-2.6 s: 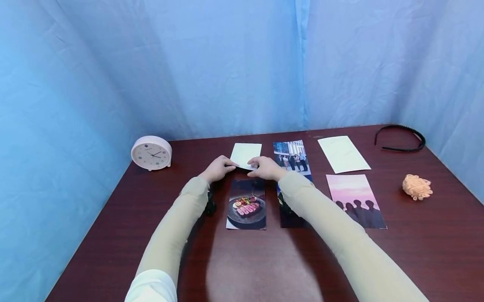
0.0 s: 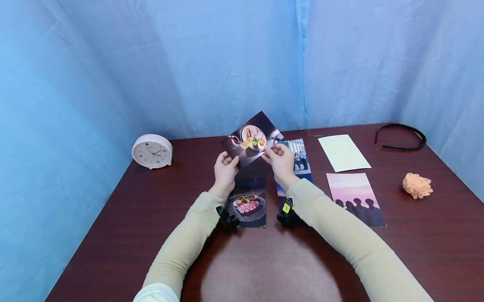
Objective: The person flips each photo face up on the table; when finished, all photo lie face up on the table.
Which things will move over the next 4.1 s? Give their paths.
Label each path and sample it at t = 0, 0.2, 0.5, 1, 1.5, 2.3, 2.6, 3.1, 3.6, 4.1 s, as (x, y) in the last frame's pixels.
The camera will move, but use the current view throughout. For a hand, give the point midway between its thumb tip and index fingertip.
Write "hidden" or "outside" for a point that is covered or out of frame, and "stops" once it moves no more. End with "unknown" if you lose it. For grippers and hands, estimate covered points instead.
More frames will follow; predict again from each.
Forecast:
ramen bowl photo: (253, 142) (251, 142) (249, 148) (247, 163) (247, 171) (247, 147) (248, 143) (246, 144) (247, 144) (248, 148)
left hand: (240, 153) (238, 154) (234, 155) (227, 156) (229, 155) (234, 158) (241, 163) (241, 166) (236, 160) (238, 162)
right hand: (270, 147) (273, 147) (281, 142) (280, 144) (268, 166) (268, 155) stops

